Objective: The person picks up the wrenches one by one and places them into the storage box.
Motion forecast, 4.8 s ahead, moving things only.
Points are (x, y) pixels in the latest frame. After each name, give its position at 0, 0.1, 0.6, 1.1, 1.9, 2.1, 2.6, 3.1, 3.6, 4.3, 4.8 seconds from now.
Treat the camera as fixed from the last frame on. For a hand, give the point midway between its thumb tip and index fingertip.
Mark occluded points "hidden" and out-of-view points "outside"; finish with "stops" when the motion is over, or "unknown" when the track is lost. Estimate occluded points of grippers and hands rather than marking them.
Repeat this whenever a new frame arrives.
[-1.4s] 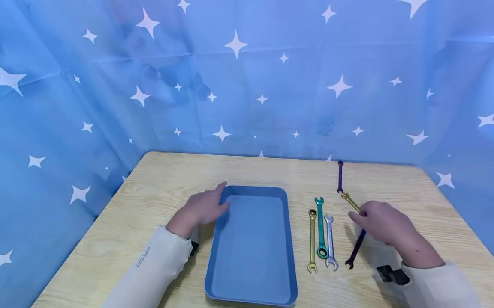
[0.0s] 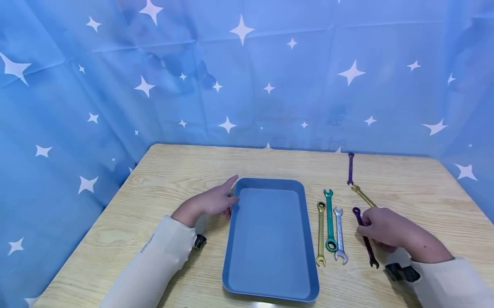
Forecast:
purple ratchet wrench: (365, 238) (366, 238) (368, 239) (369, 238) (358, 217) (354, 215) (343, 216) (326, 223) (309, 227) (269, 223) (257, 224)
left hand: (244, 186) (244, 186) (245, 188) (245, 188) (245, 189) (245, 190) (247, 192) (250, 192) (251, 194) stops
right hand: (371, 234) (371, 234) (370, 233) (372, 232) (363, 211) (358, 208) (349, 208) (332, 217) (315, 223) (274, 223) (261, 224)

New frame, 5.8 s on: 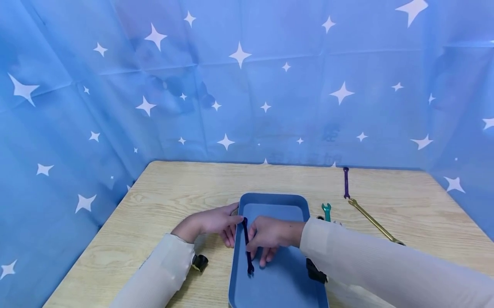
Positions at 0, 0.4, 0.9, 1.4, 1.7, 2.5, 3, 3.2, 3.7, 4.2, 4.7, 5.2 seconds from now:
right hand: (254, 249) (248, 251) (251, 252) (253, 248) (263, 238) (327, 210) (342, 218) (344, 224) (349, 240) stops

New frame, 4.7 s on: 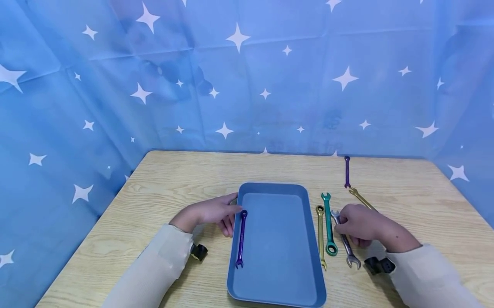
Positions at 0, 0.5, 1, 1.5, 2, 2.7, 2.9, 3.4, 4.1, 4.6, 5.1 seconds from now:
silver open-end wrench: (345, 240) (347, 240) (352, 240) (350, 225) (341, 213) (334, 203) (329, 205) (318, 214) (301, 224) (290, 233) (279, 240)
right hand: (348, 233) (348, 231) (351, 232) (348, 218) (346, 206) (339, 197) (334, 200) (322, 210) (307, 224) (296, 232) (284, 237)

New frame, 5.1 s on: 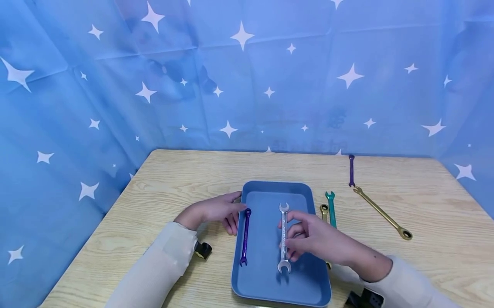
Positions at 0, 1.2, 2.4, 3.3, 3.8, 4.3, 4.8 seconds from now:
silver open-end wrench: (284, 238) (266, 234) (259, 240) stops
right hand: (288, 235) (270, 230) (265, 239) (266, 230) (288, 210) (309, 202) (326, 201)

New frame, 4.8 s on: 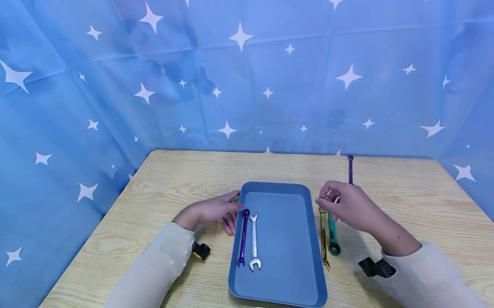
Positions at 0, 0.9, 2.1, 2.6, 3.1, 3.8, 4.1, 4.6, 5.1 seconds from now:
shorter gold ratchet wrench: (324, 238) (324, 238) (324, 238) (327, 238) (330, 239) (332, 239) (334, 237) (334, 237) (333, 233)
right hand: (325, 202) (329, 218) (331, 233) (332, 232) (336, 233) (337, 231) (338, 229) (337, 227) (334, 225)

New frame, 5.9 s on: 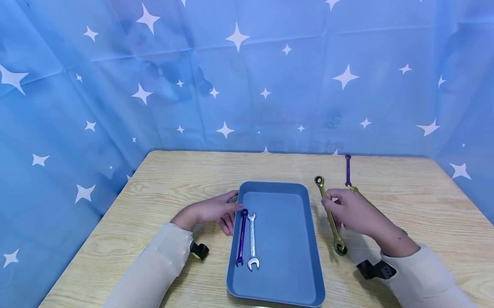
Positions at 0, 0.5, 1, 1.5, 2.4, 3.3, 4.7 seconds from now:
shorter gold ratchet wrench: (330, 215) (326, 206) (319, 204) (310, 208) (297, 221) (291, 230) (274, 244)
right hand: (332, 207) (327, 201) (321, 201) (314, 207) (299, 215) (292, 223) (275, 237)

